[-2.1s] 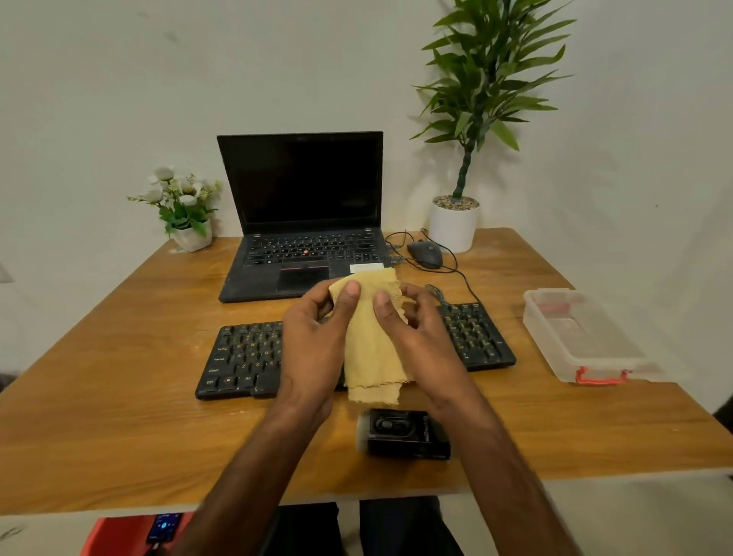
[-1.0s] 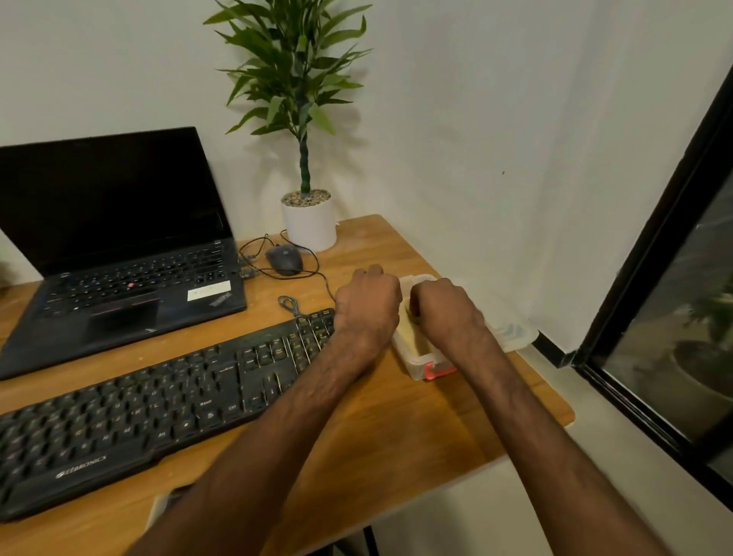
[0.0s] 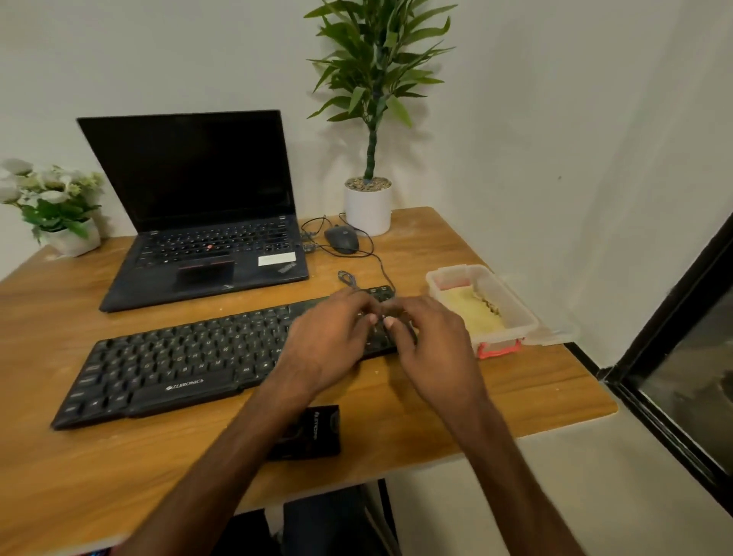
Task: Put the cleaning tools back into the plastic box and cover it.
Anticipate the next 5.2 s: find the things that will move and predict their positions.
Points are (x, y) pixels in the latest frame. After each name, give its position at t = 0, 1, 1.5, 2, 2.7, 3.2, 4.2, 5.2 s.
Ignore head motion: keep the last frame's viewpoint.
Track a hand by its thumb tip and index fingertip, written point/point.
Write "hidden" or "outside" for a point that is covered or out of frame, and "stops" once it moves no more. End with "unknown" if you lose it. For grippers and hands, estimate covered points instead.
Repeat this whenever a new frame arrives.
black cleaning brush: (305, 433) (299, 414) (316, 402) (484, 289) (477, 303) (481, 297) stops
clear plastic box lid: (542, 312) (542, 312) (542, 312) (542, 312) (542, 312) (542, 312) (470, 294) (473, 305)
left hand: (376, 310)/(382, 307) (287, 427)/(290, 360) (302, 407)/(312, 347) (444, 276)/(438, 245) (454, 331)/(472, 303) (464, 316)/(480, 291) (447, 275)/(429, 265) (447, 281)/(442, 273)
right hand: (389, 316)/(382, 299) (300, 392)/(281, 379) (327, 394)/(316, 360) (495, 283)/(494, 271) (480, 297)/(487, 294) (555, 271)/(581, 259) (455, 323)/(454, 288) (512, 296)/(501, 281)

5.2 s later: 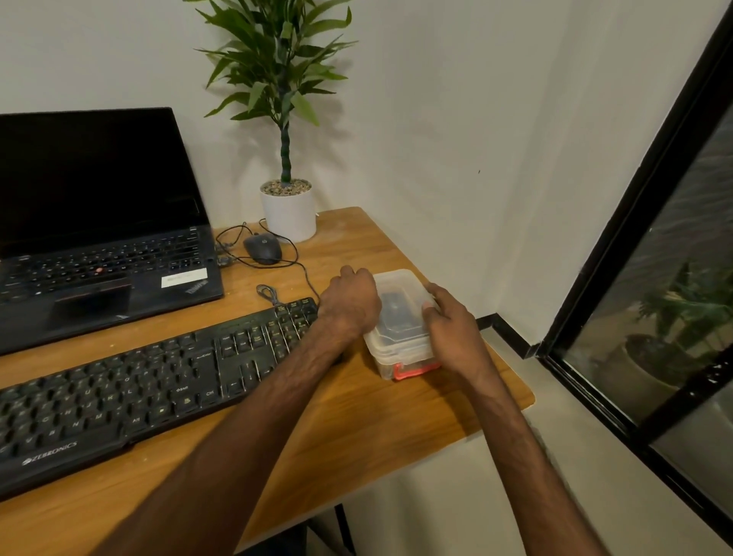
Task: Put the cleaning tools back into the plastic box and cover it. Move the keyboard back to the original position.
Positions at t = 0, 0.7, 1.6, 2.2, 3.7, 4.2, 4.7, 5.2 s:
clear plastic box lid: (400, 307) (402, 314) (395, 310) (393, 298) (391, 280) stops
black external keyboard: (140, 390) (140, 390) (140, 390) (140, 390) (144, 390) (94, 342) (110, 305) (111, 302)
left hand: (368, 287)/(364, 279) (373, 274)/(364, 282) (398, 293)/(386, 268) (408, 303)/(387, 283) outside outside outside outside
right hand: (430, 299)/(420, 283) (432, 305)/(429, 285) (408, 296)/(411, 275) (413, 302)/(412, 281) (273, 325)/(293, 325) (255, 282)/(250, 286) (223, 248)/(243, 247) (220, 255)/(241, 249)

